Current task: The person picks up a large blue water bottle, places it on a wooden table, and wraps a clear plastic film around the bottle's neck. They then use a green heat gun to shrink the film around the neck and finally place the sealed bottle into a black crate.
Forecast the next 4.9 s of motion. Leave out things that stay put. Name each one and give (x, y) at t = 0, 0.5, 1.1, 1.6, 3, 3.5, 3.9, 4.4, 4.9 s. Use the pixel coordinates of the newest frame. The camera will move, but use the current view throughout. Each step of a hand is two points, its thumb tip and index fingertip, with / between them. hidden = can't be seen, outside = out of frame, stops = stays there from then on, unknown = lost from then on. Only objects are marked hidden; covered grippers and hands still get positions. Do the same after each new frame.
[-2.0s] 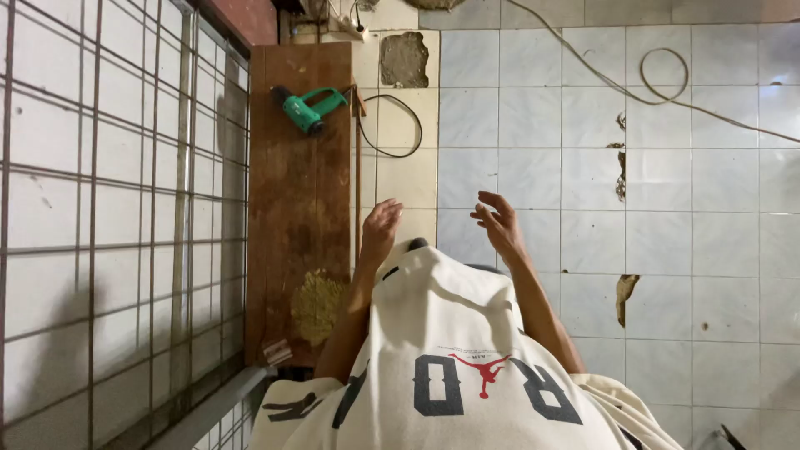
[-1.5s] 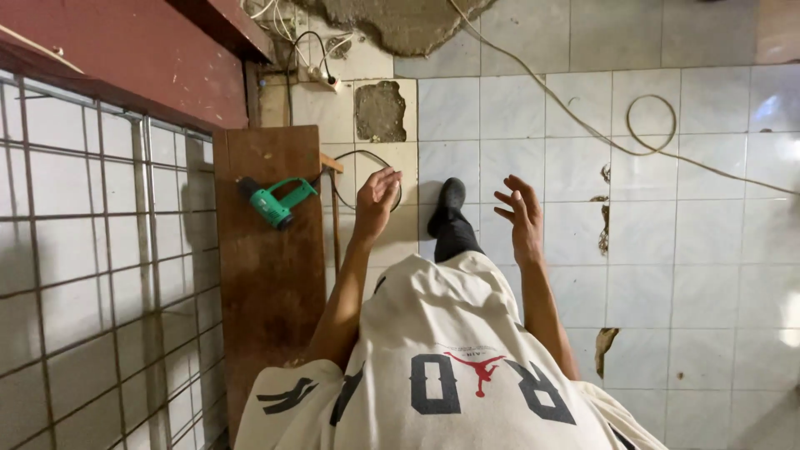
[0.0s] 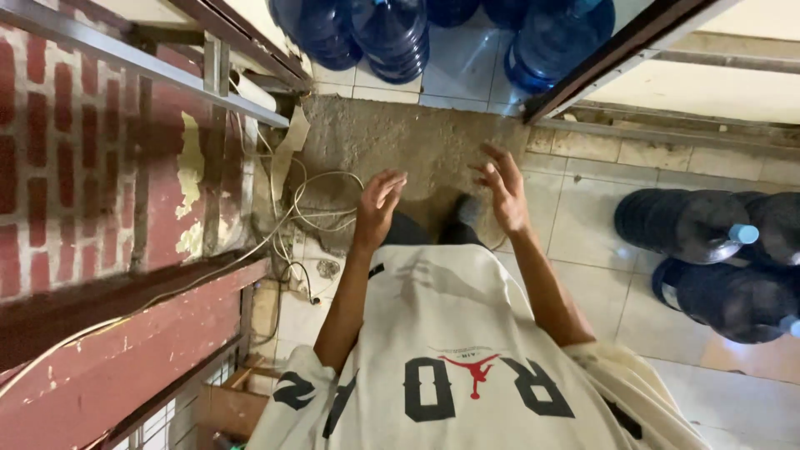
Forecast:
large blue water bottle: (391, 35) (391, 35) (403, 74) (411, 130) (445, 157) (445, 162) (454, 142) (441, 79) (387, 158)
left hand: (398, 188)/(396, 173) (367, 22)/(366, 16) outside (415, 78)/(415, 85) (380, 70)/(362, 77) (363, 49)/(348, 48) outside (297, 17)/(274, 32) (278, 246)/(273, 267)
right hand: (489, 166)/(486, 145) outside outside (399, 1)/(418, 1) (433, 35)/(438, 46) (451, 45)/(450, 60) outside/(447, 26) outside (274, 104)/(294, 127)

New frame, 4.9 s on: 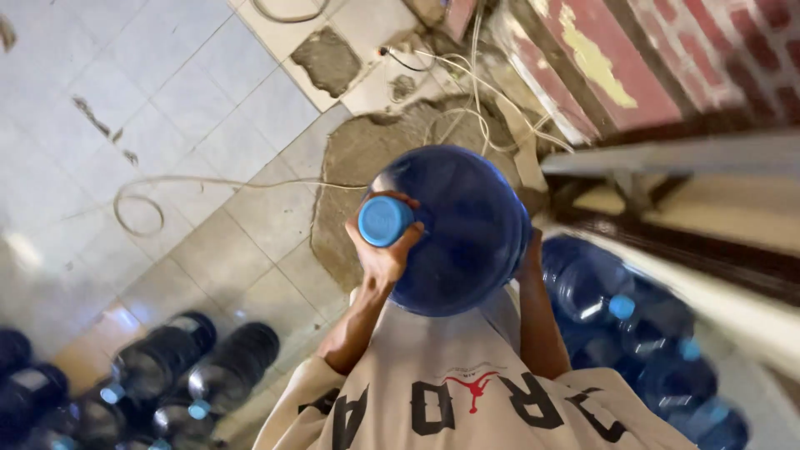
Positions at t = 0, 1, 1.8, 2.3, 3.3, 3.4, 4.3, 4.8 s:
large blue water bottle: (444, 229) outside outside outside outside outside outside outside
left hand: (419, 227)/(408, 203) outside outside outside outside outside outside outside
right hand: (545, 224)/(519, 214) outside outside outside outside outside outside outside

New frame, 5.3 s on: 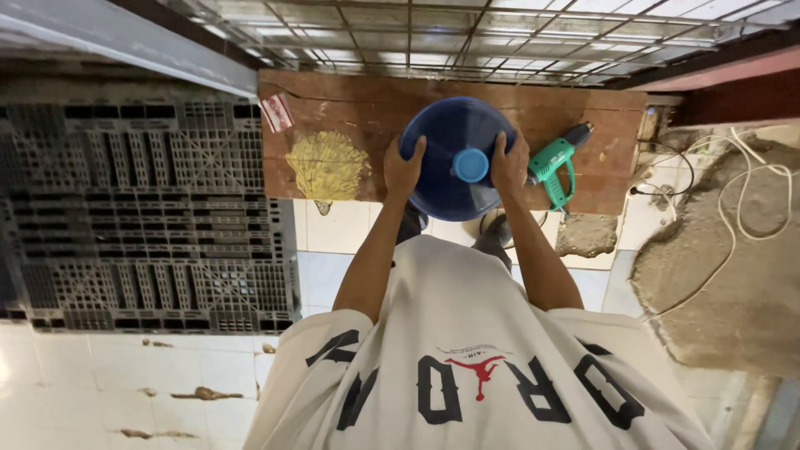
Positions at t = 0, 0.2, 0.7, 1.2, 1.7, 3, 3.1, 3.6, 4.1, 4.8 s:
clear plastic film sleeve with red print: hidden hidden hidden hidden hidden (279, 113) (280, 112) (269, 105) (336, 153) (424, 238)
left hand: (424, 138)/(402, 134) (413, 156)/(401, 157) (390, 215)/(383, 213) (384, 231)/(383, 225) (341, 197)/(342, 192) (288, 122)/(287, 119) (288, 122)/(287, 119) (257, 101)/(255, 96) (324, 169)/(318, 160) (410, 228)/(427, 227)
right hand: (501, 135)/(519, 129) (496, 161)/(521, 150) (482, 198)/(507, 180) (454, 235)/(471, 218) (457, 184)/(464, 175) (466, 193)/(476, 192) (467, 192)/(478, 189) (465, 186)/(471, 178) (376, 185)/(372, 177) (432, 225)/(431, 211)

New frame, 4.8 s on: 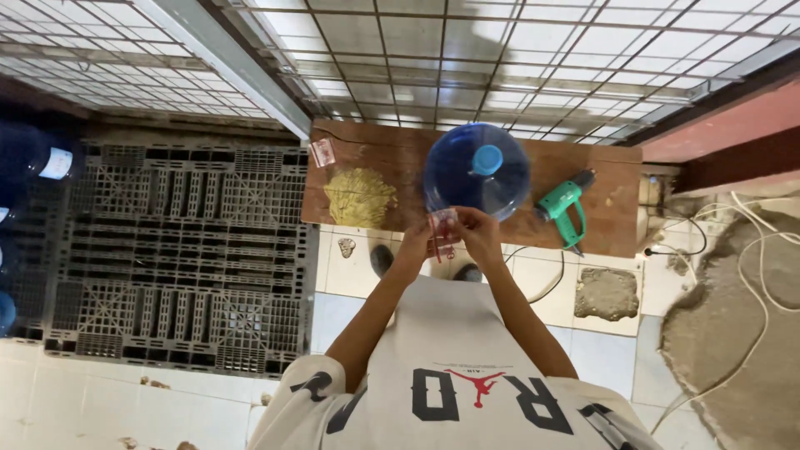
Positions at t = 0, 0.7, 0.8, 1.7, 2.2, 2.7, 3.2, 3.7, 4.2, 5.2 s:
clear plastic film sleeve with red print: (444, 233) (489, 252) (489, 252) (473, 214) (480, 189) (488, 170) (485, 171) (489, 162) (501, 157) (503, 168)
left hand: (432, 218)/(447, 222) (487, 243)/(486, 242) (485, 244)/(487, 238) (467, 198)/(467, 209) (475, 206)/(486, 176) (480, 176)/(494, 152) (490, 185)/(489, 152) (479, 180)/(480, 138) (645, 383)/(690, 416) (501, 169)/(504, 179)
right hand: (451, 220)/(451, 210) (500, 242)/(493, 227) (502, 242)/(495, 227) (493, 206)/(489, 193) (482, 202)/(492, 177) (478, 182)/(498, 159) (497, 165)/(495, 157) (503, 163)/(504, 153) (514, 159)/(511, 151) (516, 168)/(513, 156)

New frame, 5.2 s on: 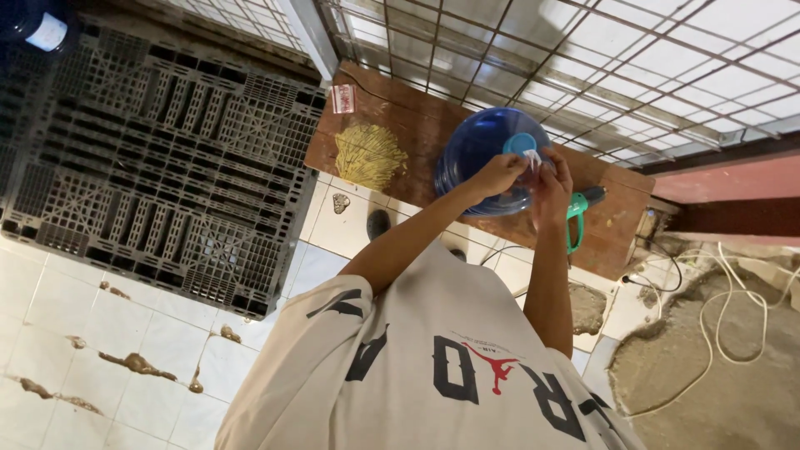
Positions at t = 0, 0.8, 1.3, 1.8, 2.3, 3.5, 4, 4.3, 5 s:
clear plastic film sleeve with red print: (530, 161) (522, 163) (517, 155) (523, 155) (514, 160) (513, 155) stops
left hand: (527, 161)/(526, 172) (511, 146)/(512, 154) (516, 138)/(516, 133) (522, 148)/(527, 144) (511, 146)/(510, 140) (510, 138)/(516, 136) (488, 148)/(513, 123) (514, 171)/(520, 125) (519, 166)/(519, 129)
right hand: (545, 164)/(545, 152) (547, 160)/(540, 151) (528, 155)/(528, 151) (530, 156)/(524, 157) (527, 158)/(522, 161) (533, 155)/(529, 148) (528, 169)/(531, 145) (516, 174)/(537, 144) (512, 174)/(539, 145)

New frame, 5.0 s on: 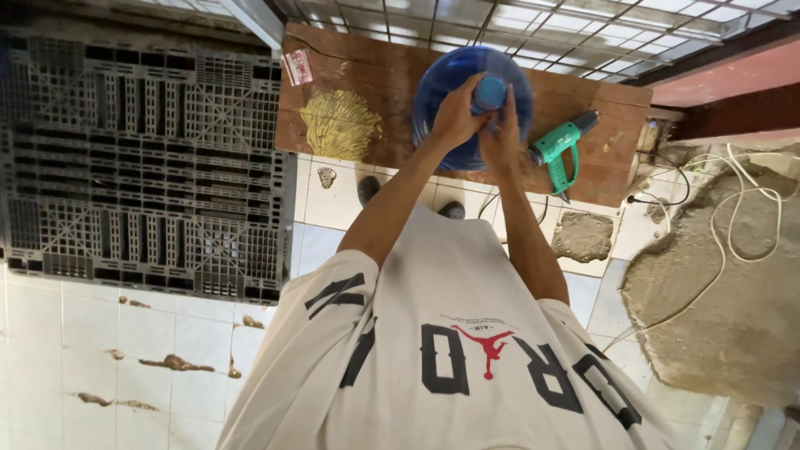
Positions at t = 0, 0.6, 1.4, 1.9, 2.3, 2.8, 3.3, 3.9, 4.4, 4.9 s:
clear plastic film sleeve with red print: (489, 99) (487, 96) (497, 85) (491, 96) stops
left hand: (492, 115)/(486, 74) (483, 116)/(461, 76) (472, 121)/(459, 84) (479, 114)/(484, 65) (475, 119)/(488, 73) (476, 110)/(488, 77) (472, 109)/(487, 71) (472, 112)/(488, 74) (493, 122)/(493, 61) (480, 121)/(491, 59)
right hand: (488, 124)/(511, 86) (482, 129)/(511, 86) (476, 90)/(506, 64) (477, 104)/(506, 77) (469, 107)/(501, 79) (471, 105)/(504, 80) (470, 106)/(506, 82) (470, 111)/(514, 85) (476, 117)/(526, 102) (470, 112)/(516, 97)

